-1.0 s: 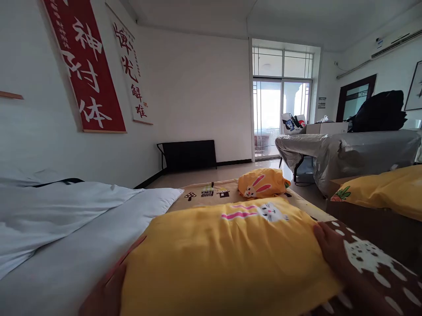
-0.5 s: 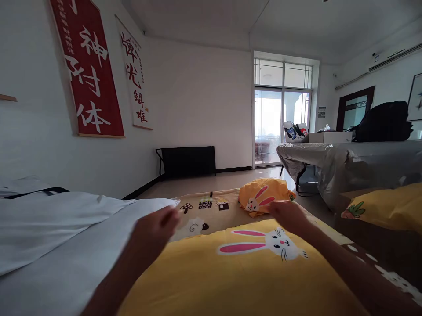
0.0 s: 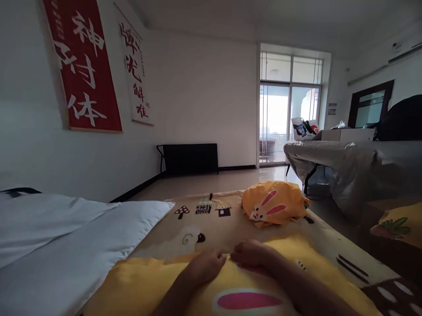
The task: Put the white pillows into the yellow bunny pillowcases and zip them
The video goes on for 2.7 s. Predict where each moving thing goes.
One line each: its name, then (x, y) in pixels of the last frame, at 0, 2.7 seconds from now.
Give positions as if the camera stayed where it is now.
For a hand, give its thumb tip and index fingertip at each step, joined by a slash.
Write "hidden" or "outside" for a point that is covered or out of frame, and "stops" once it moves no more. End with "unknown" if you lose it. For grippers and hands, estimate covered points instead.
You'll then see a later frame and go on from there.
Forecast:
pillow in yellow bunny pillowcase: (231, 285) outside
left hand: (225, 262)/(225, 273) (190, 276)/(194, 250)
right hand: (237, 262)/(239, 266) (283, 256)/(276, 237)

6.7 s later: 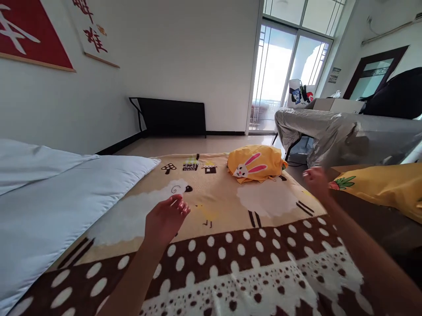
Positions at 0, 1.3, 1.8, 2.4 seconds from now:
empty yellow bunny pillowcase: (255, 163) (240, 164) (239, 147) hidden
left hand: (173, 200)/(178, 198) (162, 203)/(164, 204) (163, 203)/(167, 205) (201, 222)/(197, 225)

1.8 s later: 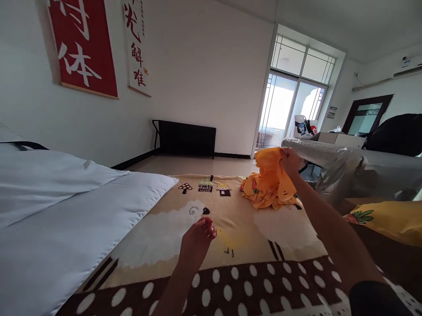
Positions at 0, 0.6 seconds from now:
empty yellow bunny pillowcase: (274, 174) (285, 261)
left hand: (207, 222)/(210, 223) (242, 243)/(238, 246)
right hand: (280, 152)/(278, 153) (249, 241)/(243, 238)

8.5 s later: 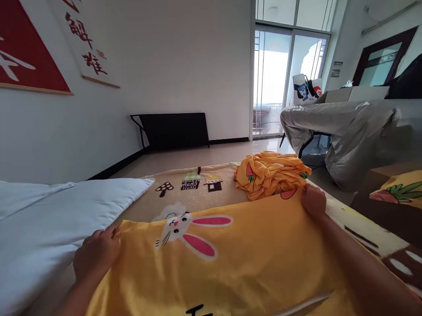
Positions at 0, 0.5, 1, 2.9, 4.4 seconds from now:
empty yellow bunny pillowcase: (228, 268) (219, 281) (223, 304) outside outside
left hand: (118, 234)/(117, 237) (205, 238)/(209, 225) unknown
right hand: (304, 190)/(304, 191) (231, 235)/(223, 224) (306, 224)/(297, 213) outside outside

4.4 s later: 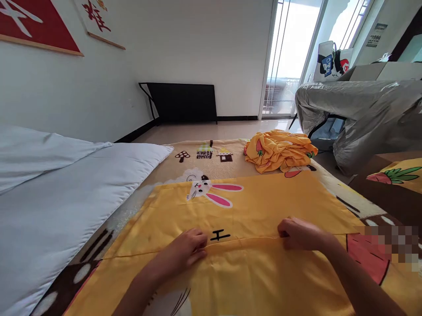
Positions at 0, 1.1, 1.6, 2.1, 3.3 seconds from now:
left hand: (206, 250)/(200, 255) (209, 253)/(213, 231) (217, 228)/(221, 211) (145, 221)/(152, 208) (225, 231)/(229, 217)
right hand: (292, 245)/(288, 245) (257, 248)/(251, 225) (256, 223)/(248, 209) (311, 194)/(309, 185) (240, 232)/(235, 221)

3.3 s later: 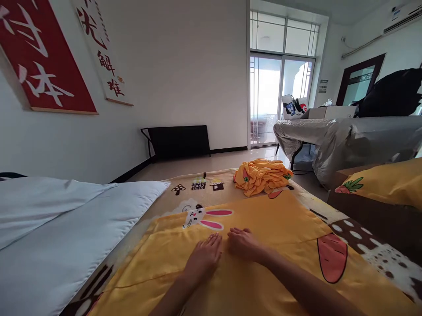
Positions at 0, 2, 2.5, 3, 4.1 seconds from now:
right hand: (231, 249)/(227, 241) outside (275, 273)/(263, 252) (299, 240)/(292, 228) (245, 274)/(239, 274)

